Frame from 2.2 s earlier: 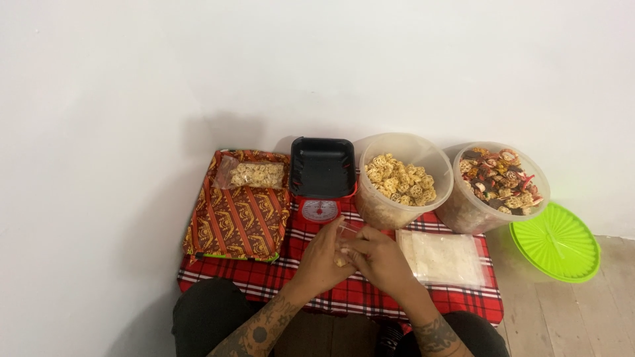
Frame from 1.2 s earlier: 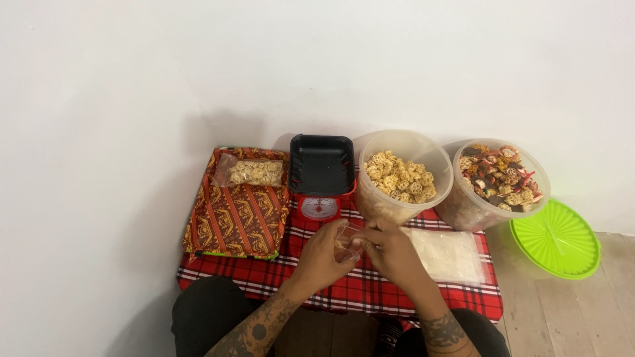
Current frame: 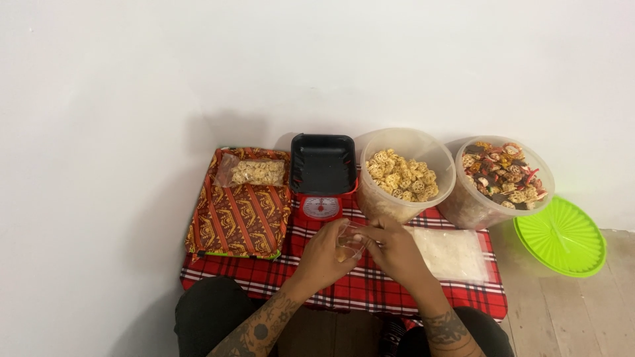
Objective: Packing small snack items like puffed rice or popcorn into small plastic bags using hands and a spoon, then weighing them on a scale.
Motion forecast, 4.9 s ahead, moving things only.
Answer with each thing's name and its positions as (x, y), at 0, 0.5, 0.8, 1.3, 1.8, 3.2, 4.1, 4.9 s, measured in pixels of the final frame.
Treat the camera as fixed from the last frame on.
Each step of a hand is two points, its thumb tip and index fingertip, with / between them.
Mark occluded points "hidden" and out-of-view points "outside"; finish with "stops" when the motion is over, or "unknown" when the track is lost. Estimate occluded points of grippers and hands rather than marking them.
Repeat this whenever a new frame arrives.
metal spoon: hidden hidden hidden (383, 217) (419, 195) (419, 190) (415, 189) (389, 219)
right hand: (359, 239)/(354, 233) (362, 234)/(356, 230) (361, 236)/(355, 231) (431, 199)/(424, 205) (440, 192)/(440, 190) (448, 184)/(447, 179) (448, 183)/(446, 178) (429, 203)/(423, 197)

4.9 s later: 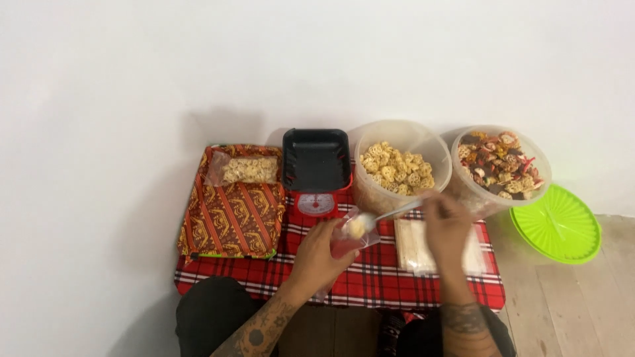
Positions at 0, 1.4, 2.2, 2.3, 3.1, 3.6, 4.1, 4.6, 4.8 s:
right hand: (425, 199)/(419, 192) (365, 225)/(365, 214) (364, 227)/(362, 218) stops

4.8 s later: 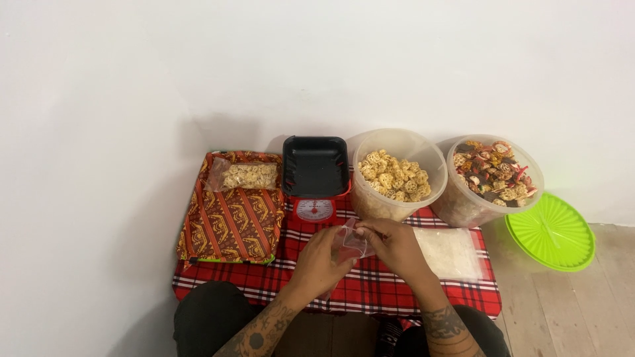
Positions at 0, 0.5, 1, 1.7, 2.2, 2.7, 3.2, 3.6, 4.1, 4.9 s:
right hand: (363, 235)/(358, 226) (363, 234)/(361, 226) (363, 233)/(359, 225) (361, 237)/(356, 231) (360, 237)/(357, 232) (360, 237)/(356, 231) (359, 236)/(356, 232) (360, 236)/(356, 231) (355, 241)/(349, 235) (357, 238)/(353, 231)

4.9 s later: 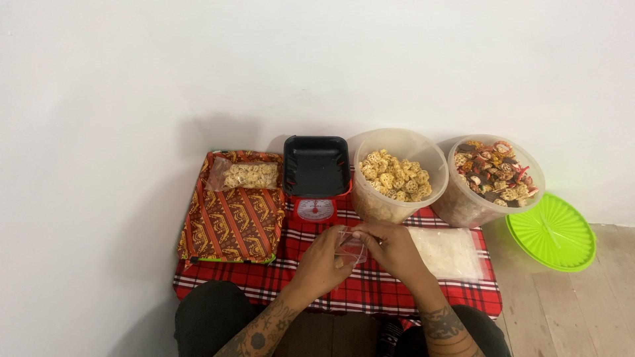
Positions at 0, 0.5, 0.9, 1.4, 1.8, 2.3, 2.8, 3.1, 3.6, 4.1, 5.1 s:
clear zip bag with a few snacks: (349, 249) (350, 249) (349, 248) (349, 249) (349, 248) (349, 248) (349, 248) (348, 248) (348, 248) (350, 248) (350, 276)
left hand: (350, 265)/(343, 227) (350, 264)/(343, 225) (350, 264)/(343, 226) (351, 265)/(343, 227) (350, 265)/(341, 225) (350, 266)/(340, 225) (351, 267)/(339, 225) (351, 267)/(340, 226) (351, 267)/(340, 225) (352, 268)/(342, 225) (345, 293)/(361, 264)
right hand: (358, 238)/(353, 231) (360, 236)/(357, 228) (361, 238)/(355, 232) (360, 237)/(357, 230) (359, 240)/(353, 233) (361, 236)/(356, 232) (359, 238)/(355, 233) (361, 241)/(354, 236) (362, 243)/(353, 241) (362, 237)/(356, 235) (383, 236)/(378, 234)

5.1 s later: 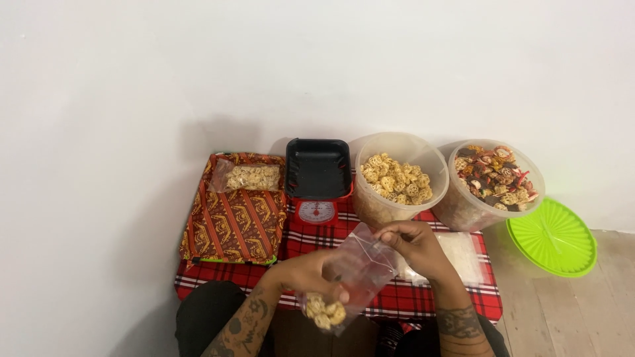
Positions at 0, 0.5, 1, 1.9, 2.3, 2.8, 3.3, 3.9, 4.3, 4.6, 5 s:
clear zip bag with a few snacks: (349, 278) (349, 250) (346, 244) (350, 241) (354, 245) (349, 258) (349, 275) (347, 260) (349, 263) (349, 254) (348, 253)
metal spoon: hidden (354, 247) (348, 240) (355, 238) (362, 235) (368, 239) (366, 249) (364, 239) (363, 247) (373, 225) (364, 238)
left hand: (345, 294)/(360, 267) (337, 278)/(337, 251) (332, 267)/(331, 236) (343, 249)/(337, 246) (343, 246)/(342, 240) (340, 243)/(348, 252) (341, 252)/(348, 277) (332, 236)/(343, 262) (338, 245)/(344, 268) (338, 245)/(341, 254) (338, 242)/(345, 247)
right hand: (382, 239)/(377, 237) (381, 231)/(376, 227) (371, 232)/(366, 227) (375, 230)/(371, 223) (384, 223)/(382, 217) (389, 228)/(385, 226) (389, 234)/(385, 234) (386, 227)/(381, 224) (380, 232)/(376, 229) (405, 212)/(403, 209) (382, 227)/(378, 231)

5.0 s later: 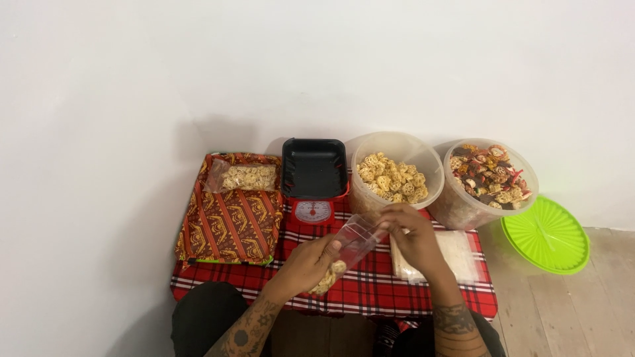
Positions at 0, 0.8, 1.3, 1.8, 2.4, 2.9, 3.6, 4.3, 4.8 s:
clear zip bag with a few snacks: (347, 251) (348, 246) (346, 272) (342, 269) (344, 261) stops
left hand: (337, 241)/(344, 246) (337, 243)/(341, 242) (334, 243)/(339, 272) (329, 244)/(337, 268) (333, 244)/(334, 267) (333, 243)/(340, 261) (335, 246)/(339, 266) (339, 248)/(347, 261) (339, 248)/(345, 253)

